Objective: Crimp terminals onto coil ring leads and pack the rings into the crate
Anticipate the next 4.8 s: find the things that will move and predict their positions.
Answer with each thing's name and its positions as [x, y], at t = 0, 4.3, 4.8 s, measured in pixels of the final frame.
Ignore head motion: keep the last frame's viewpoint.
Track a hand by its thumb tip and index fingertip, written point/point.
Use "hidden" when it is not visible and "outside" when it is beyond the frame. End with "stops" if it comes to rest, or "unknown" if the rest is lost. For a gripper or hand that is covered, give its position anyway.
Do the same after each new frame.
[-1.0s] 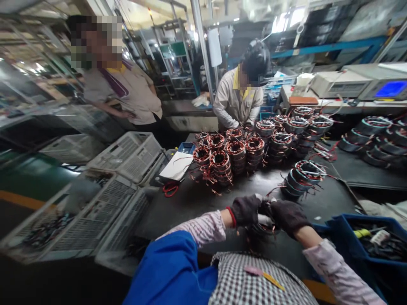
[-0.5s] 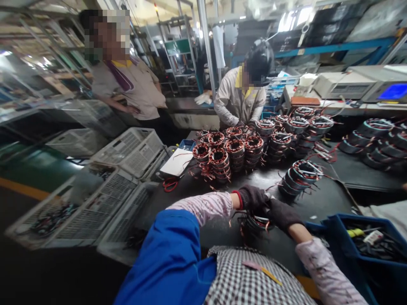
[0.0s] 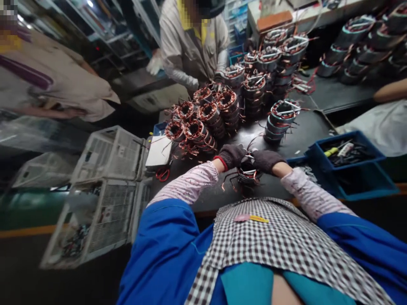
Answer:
left hand: [247, 159]/[243, 155] [263, 176]/[258, 170] [258, 166]/[257, 157]

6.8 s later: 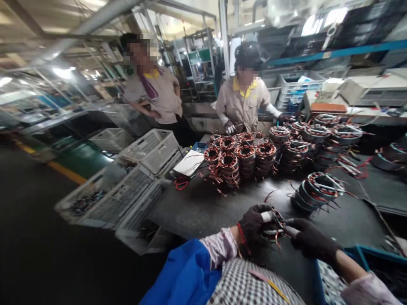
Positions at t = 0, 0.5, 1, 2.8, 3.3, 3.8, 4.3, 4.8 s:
copper-wound stator coil ring: [272, 226] [271, 227] [275, 228] [279, 231] [275, 231] [276, 233] [276, 230] [275, 230]
left hand: [279, 218]/[275, 215] [280, 222]/[277, 216] [291, 230]/[284, 226] [279, 215]/[271, 214] [278, 218]/[271, 217] [278, 217]/[271, 216] [276, 215]/[268, 213] [276, 215]/[267, 212]

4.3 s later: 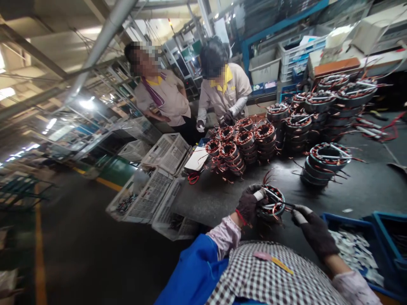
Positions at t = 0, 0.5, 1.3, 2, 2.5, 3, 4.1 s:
thin black insulating sleeve: [289, 205] [288, 206] [287, 207] [285, 209] [294, 206] [292, 206] [281, 208]

